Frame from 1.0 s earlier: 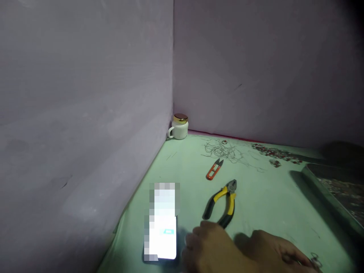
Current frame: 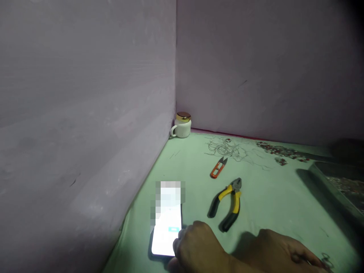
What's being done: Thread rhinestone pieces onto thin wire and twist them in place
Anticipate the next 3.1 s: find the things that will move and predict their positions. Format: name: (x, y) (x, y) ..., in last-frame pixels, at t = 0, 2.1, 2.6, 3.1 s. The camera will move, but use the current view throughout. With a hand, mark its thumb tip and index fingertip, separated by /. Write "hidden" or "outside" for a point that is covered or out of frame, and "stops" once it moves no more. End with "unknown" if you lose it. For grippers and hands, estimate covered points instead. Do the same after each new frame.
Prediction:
thin wire sprig with rhinestones: (326, 262) (348, 236) (336, 231) (325, 227)
left hand: outside/(324, 272) outside/(340, 250) unknown
right hand: (179, 259)/(184, 262) outside outside outside

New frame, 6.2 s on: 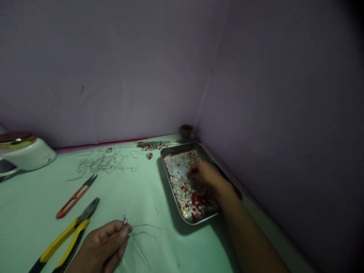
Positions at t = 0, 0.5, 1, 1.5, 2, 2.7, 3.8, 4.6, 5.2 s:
thin wire sprig with rhinestones: (126, 224) (126, 224) (127, 227) (88, 249) (66, 256) (63, 260) (66, 263) (98, 269) outside
small red rhinestone: hidden hidden (177, 165) (140, 222) (110, 267) (116, 262) (115, 266) (132, 249) (125, 261)
left hand: (134, 227)/(129, 237) (135, 227)/(127, 241) (131, 224)/(125, 246) (91, 252)/(88, 261) (76, 253)/(72, 265) (68, 263)/outside (68, 270)/outside outside outside
right hand: (194, 177)/(190, 175) (197, 181)/(194, 180) (176, 167)/(179, 166) (141, 226)/(145, 210) outside/(118, 256) (116, 271)/(121, 255) outside/(119, 259) (130, 258)/(135, 241) (123, 269)/(127, 257)

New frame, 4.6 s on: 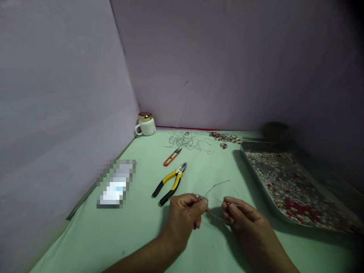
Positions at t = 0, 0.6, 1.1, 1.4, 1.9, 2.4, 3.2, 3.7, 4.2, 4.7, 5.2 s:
thin wire sprig with rhinestones: (204, 199) (216, 213) (218, 211) (219, 212) (217, 210) (214, 213) (216, 214) (216, 214) (215, 214) (210, 229) (212, 228)
small red rhinestone: (227, 202) (229, 205) (220, 209) (220, 209) (218, 208) (215, 212) (218, 212) (218, 211) (217, 214) hidden hidden
left hand: (208, 200)/(209, 211) (217, 217)/(215, 218) (221, 214)/(215, 213) (225, 219)/(218, 217) (222, 213)/(215, 217) (213, 205)/(211, 211) (215, 213)/(210, 221) (215, 213)/(210, 221) (209, 209)/(208, 209) (208, 209)/(211, 217) (209, 200)/(211, 200)
right hand: (230, 205)/(226, 200) (230, 207)/(227, 204) (223, 211)/(218, 206) (222, 209)/(221, 214) (219, 213)/(214, 209) (217, 222)/(214, 216) (216, 218)/(217, 216) (219, 218)/(216, 212) (217, 221)/(218, 218) (211, 240)/(210, 238) (212, 238)/(213, 232)

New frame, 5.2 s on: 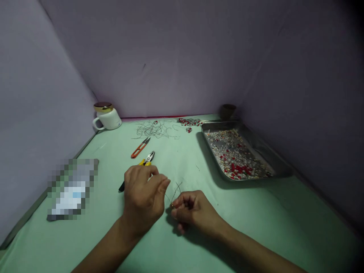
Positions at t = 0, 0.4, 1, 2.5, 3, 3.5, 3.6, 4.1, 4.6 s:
thin wire sprig with rhinestones: (171, 205) (174, 201) (176, 196) (175, 195) (171, 206) (171, 210) (171, 210) (174, 200) (176, 196)
left hand: (167, 181)/(169, 181) (170, 187)/(171, 197) (173, 190)/(169, 200) (168, 189)/(170, 191) (172, 196)/(171, 200) (178, 202)/(170, 206) (178, 200)/(171, 205) (171, 204)/(167, 207) (168, 194)/(163, 202)
right hand: (172, 213)/(175, 208) (173, 210)/(177, 206) (177, 205)/(179, 199) (173, 196)/(175, 201) (170, 210)/(172, 214) (170, 223)/(170, 231) (171, 220)/(171, 229) (177, 202)/(171, 205) (175, 198)/(176, 201)

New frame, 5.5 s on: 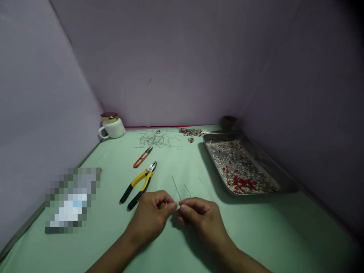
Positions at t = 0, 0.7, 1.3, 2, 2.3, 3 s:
thin wire sprig with rhinestones: (180, 203) (180, 201) (178, 205) (189, 227) (196, 239) (178, 207)
left hand: (177, 202)/(176, 212) (183, 200)/(184, 210) (179, 199)/(177, 210) (187, 224)/(184, 229) (196, 244)/(190, 250) (179, 199)/(177, 209)
right hand: (179, 206)/(179, 209) (177, 203)/(185, 206) (183, 197)/(183, 202) (205, 184)/(196, 182) (183, 217)/(184, 219) (181, 202)/(181, 198)

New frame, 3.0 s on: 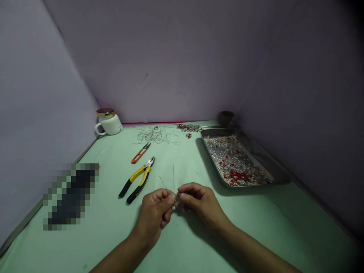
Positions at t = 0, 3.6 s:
right hand: (178, 196)/(179, 193) (237, 160)/(233, 160)

